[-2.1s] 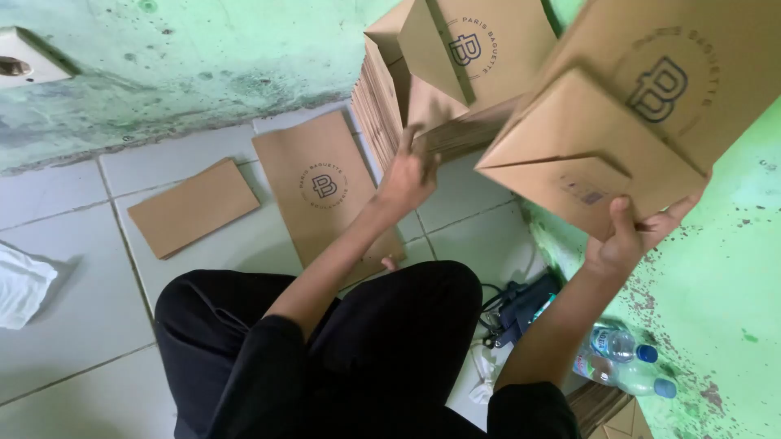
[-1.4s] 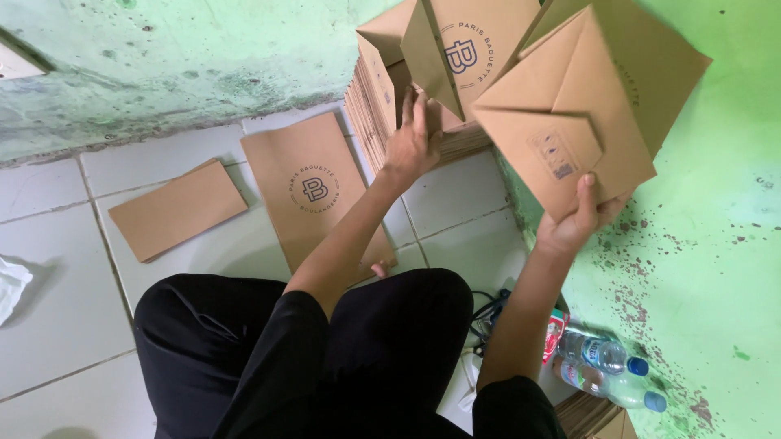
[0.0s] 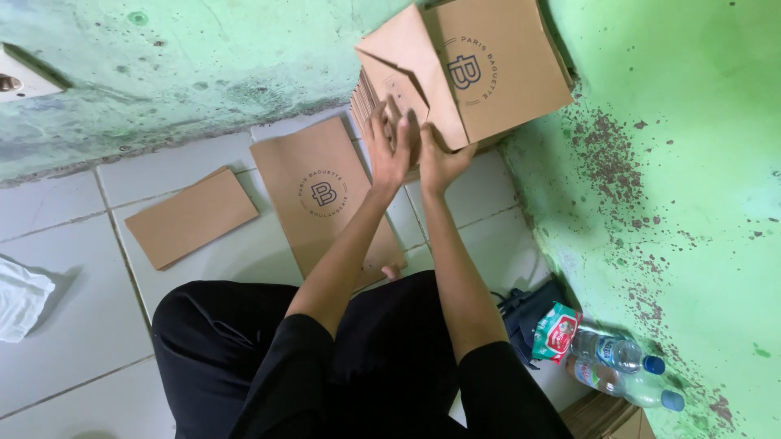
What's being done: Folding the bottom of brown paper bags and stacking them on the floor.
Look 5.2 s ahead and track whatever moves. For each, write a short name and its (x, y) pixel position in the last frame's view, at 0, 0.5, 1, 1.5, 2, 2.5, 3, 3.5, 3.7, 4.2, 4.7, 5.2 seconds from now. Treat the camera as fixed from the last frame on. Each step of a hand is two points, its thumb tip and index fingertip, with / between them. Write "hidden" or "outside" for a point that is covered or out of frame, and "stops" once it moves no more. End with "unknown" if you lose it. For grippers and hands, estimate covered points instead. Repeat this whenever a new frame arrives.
brown paper bags with folded bottoms: (464, 73) (497, 75) (569, 67) (586, 70) (505, 59) (487, 66) (478, 63) (468, 64) (469, 69) (486, 70) stops
left hand: (405, 120)/(389, 102) (436, 111)/(403, 70) (447, 83)/(393, 58) (435, 90)/(403, 53) (414, 93)/(417, 82) (430, 101)/(391, 72) (431, 98)/(388, 74) (426, 104)/(405, 66) (425, 104)/(425, 73) (370, 155)/(364, 122) (334, 271)/(319, 249) (272, 253)/(248, 235)
right hand: (421, 122)/(464, 120) (449, 131)/(503, 125) (554, 114)/(595, 114) (548, 115)/(619, 120) (468, 105)/(522, 102) (527, 97)/(575, 97) (546, 74)/(607, 52) (541, 72)/(578, 50) (515, 86)/(543, 55) (375, 205)/(380, 188) (374, 232)/(390, 210) (370, 230)/(376, 204)

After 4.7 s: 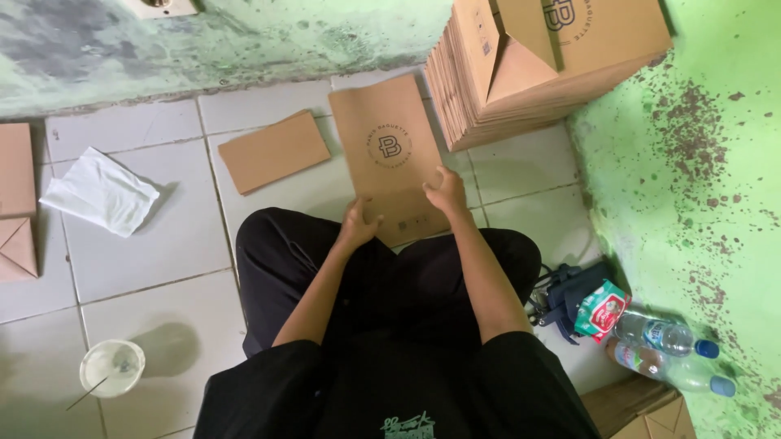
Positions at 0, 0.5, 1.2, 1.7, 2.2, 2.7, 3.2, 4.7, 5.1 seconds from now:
small stack of cardboard sheets: (275, 151) (275, 151) (272, 157) (253, 144) (265, 153) stops
brown paper bag with open bottom: (390, 159) (390, 159) (390, 159) (390, 159) (390, 159) (390, 159) (379, 160) (412, 169) (412, 169)
left hand: (384, 219)/(371, 198) (335, 188)/(316, 170) (234, 181)/(220, 177) (203, 183)/(210, 166) (237, 182)/(222, 167) (320, 204)/(310, 185) (384, 215)/(374, 203) (429, 254)/(419, 185) (430, 269)/(432, 185)
right hand: (425, 184)/(441, 167) (426, 178)/(432, 155) (311, 146)/(325, 134) (313, 148)/(308, 133) (320, 173)/(310, 157) (401, 170)/(404, 143) (409, 161)/(410, 159) (417, 232)/(459, 179) (430, 258)/(429, 212)

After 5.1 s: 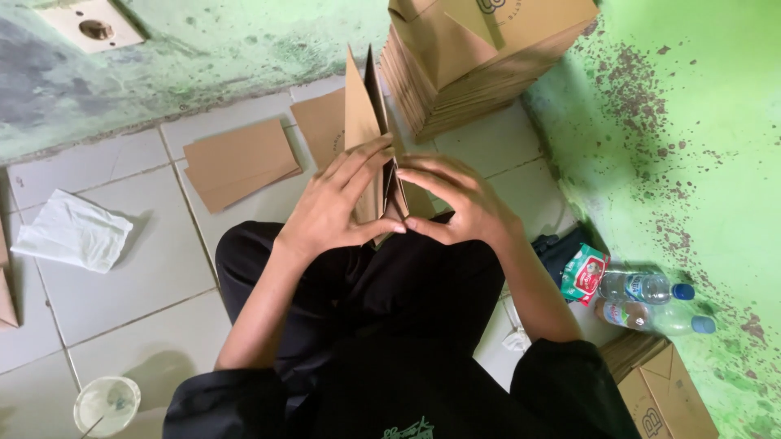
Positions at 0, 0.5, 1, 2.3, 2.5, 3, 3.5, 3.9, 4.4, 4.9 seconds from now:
brown paper bag with open bottom: (376, 140) (407, 141) (443, 134) (414, 146) (406, 147) (404, 142) (415, 142) (371, 142) (372, 152) (378, 160)
left hand: (408, 229)/(395, 149) (388, 219)/(387, 195) (397, 191)/(401, 193) (378, 192)/(353, 186) (371, 179)/(362, 154) (381, 220)/(375, 199) (378, 219)/(377, 222) (366, 228)/(371, 218) (374, 191)/(364, 164) (369, 196)/(373, 198)
right hand: (406, 220)/(398, 176) (414, 203)/(409, 178) (446, 184)/(420, 169) (447, 201)/(488, 201) (440, 189)/(428, 152) (420, 223)/(425, 201) (414, 224)/(419, 217) (402, 215)/(402, 214) (454, 175)/(449, 172) (380, 211)/(385, 188)

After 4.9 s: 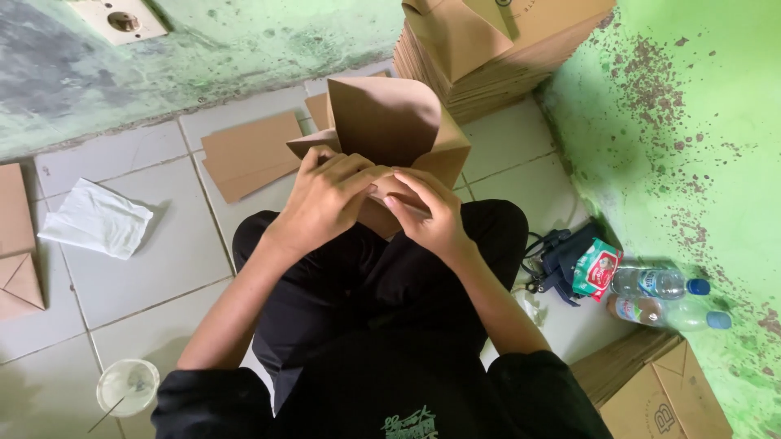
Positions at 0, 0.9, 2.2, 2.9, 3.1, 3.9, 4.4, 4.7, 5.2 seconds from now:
brown paper bag with open bottom: (384, 144) (362, 145) (454, 152) (435, 155) (436, 156) (429, 157) (411, 175) (440, 159) (435, 149)
left hand: (376, 182)/(380, 184) (374, 193)/(379, 198) (359, 147)/(371, 150) (421, 204)/(412, 204) (421, 205)/(410, 205) (425, 204)/(417, 199) (360, 135)/(370, 139) (440, 250)/(419, 209) (405, 215)/(385, 201)
right hand: (387, 197)/(392, 174) (387, 195)/(390, 201) (442, 198)/(438, 188) (433, 204)/(429, 201) (434, 203)/(429, 203) (448, 209)/(493, 218) (458, 295)/(473, 237) (437, 232)/(445, 225) (425, 220)/(445, 215)

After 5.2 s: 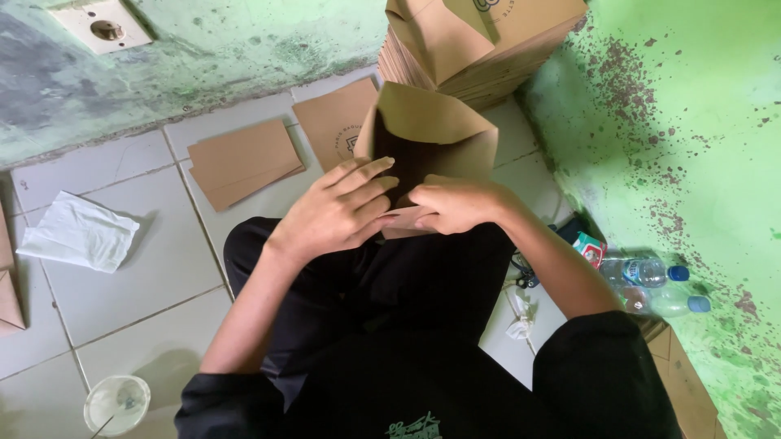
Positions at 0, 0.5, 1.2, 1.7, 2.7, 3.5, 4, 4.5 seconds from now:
brown paper bag with open bottom: (427, 152) (390, 165) (402, 151) (397, 179) (400, 206) (393, 203) (396, 207) (397, 210)
left hand: (400, 218)/(380, 205) (359, 205)/(361, 185) (364, 207)/(364, 213) (429, 233)/(389, 170) (410, 205)/(413, 193) (411, 207)/(407, 212) (413, 219)/(413, 210) (411, 213)/(405, 218)
right hand: (418, 222)/(438, 217) (438, 208)/(456, 209) (413, 223)/(419, 215) (436, 177)/(425, 171) (427, 216)/(434, 159) (424, 213)/(416, 211) (436, 218)/(432, 208) (437, 217)/(434, 209)

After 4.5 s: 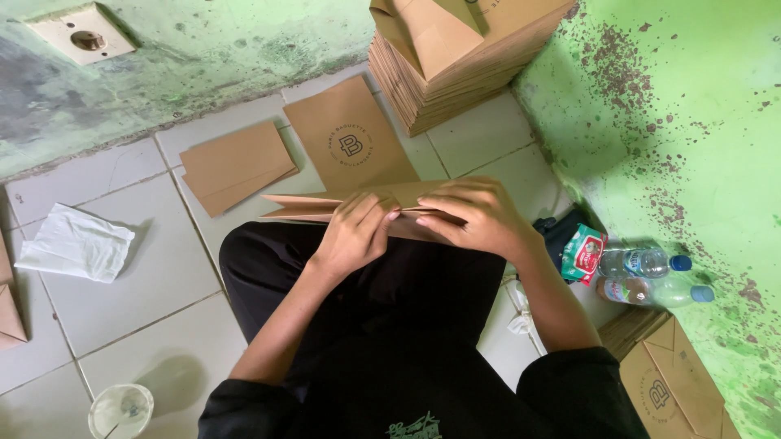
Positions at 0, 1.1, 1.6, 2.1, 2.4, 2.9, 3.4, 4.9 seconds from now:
brown paper bag with open bottom: (384, 207) (391, 205) (364, 105) (359, 138) (358, 163) (367, 182) (395, 194) (374, 216)
left hand: (399, 210)/(393, 215) (379, 193)/(376, 196) (370, 218)/(363, 234) (328, 184)/(333, 193) (318, 192)/(347, 194) (368, 244)/(356, 196) (375, 242)/(376, 205) (407, 244)/(411, 184)
right hand: (425, 213)/(422, 205) (436, 197)/(432, 188) (497, 139)/(492, 131) (423, 191)/(445, 166) (427, 191)/(440, 167) (461, 184)/(454, 177) (496, 167)/(496, 146) (417, 238)/(429, 208)

